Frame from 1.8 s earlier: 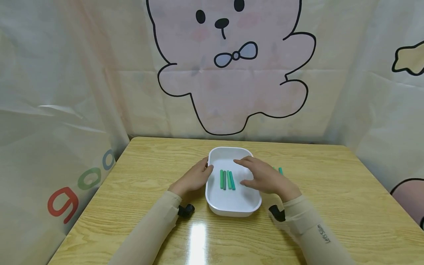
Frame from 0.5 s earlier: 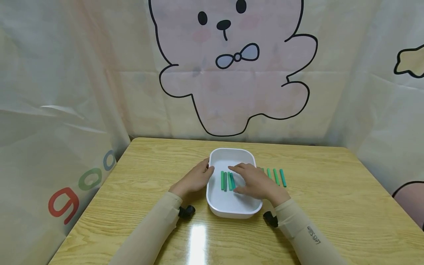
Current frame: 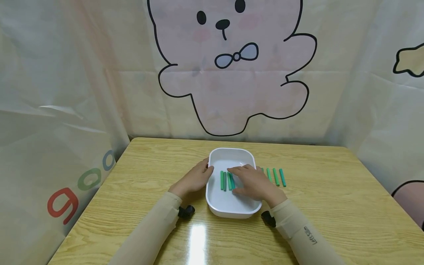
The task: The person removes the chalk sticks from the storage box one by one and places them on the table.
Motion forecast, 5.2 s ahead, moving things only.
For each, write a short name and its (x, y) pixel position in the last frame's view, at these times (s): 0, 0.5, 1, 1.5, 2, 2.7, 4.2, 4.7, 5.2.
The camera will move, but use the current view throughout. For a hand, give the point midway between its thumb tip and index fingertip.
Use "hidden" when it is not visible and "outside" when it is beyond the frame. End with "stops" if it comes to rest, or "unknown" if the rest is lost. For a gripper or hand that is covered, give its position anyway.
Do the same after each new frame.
teal chalk stick: (232, 181) (232, 181) (233, 182) (233, 179) (236, 173) (247, 167) (266, 182) (265, 192) (265, 198)
right hand: (233, 182) (233, 183) (232, 182) (233, 180) (236, 173) (249, 168) (268, 181) (266, 190) (265, 196)

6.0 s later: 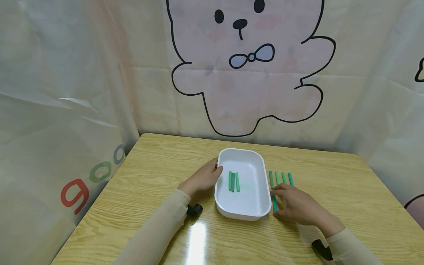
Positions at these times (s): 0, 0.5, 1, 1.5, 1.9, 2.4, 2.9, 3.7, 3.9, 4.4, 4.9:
right hand: (274, 205) (275, 204) (277, 193) (275, 183) (267, 176) (255, 171) (246, 176) (243, 180) (241, 180) stops

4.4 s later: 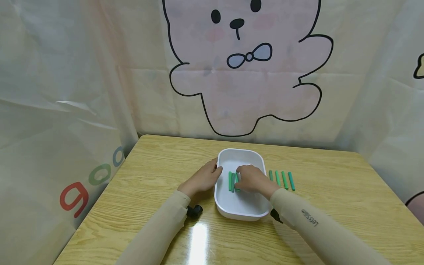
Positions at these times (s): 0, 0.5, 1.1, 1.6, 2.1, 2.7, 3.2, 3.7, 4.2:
light green chalk stick: (237, 180) (237, 180) (239, 177) (242, 172) (249, 167) (261, 164) (270, 167) (279, 174) (282, 186)
right hand: (240, 180) (238, 180) (240, 179) (244, 173) (251, 167) (262, 164) (272, 167) (281, 175) (284, 187)

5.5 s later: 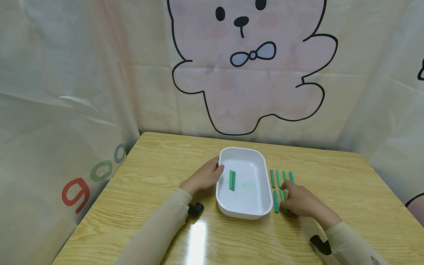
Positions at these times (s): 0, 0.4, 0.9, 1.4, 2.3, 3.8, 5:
right hand: (284, 198) (284, 198) (286, 195) (285, 187) (273, 177) (249, 179) (239, 180)

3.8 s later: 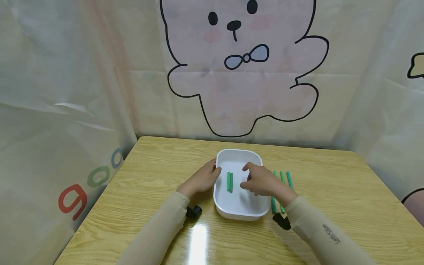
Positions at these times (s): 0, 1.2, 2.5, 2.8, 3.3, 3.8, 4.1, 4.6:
dark green chalk stick: (231, 183) (231, 181) (233, 182) (235, 182) (237, 181) (241, 179) (244, 178) (249, 176)
right hand: (245, 180) (236, 181) (235, 184) (238, 185) (240, 183) (244, 181) (246, 180) (251, 178)

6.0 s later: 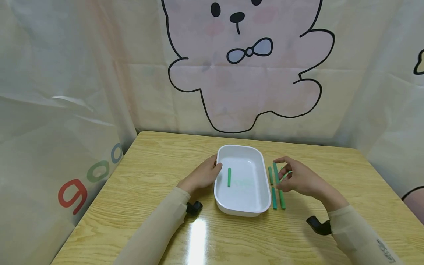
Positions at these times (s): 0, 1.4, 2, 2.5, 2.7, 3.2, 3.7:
dark green chalk stick: (276, 174) (289, 192) (289, 197) stops
right hand: (278, 175) (292, 194) (293, 198) (292, 198) (292, 198) (292, 197) (289, 190)

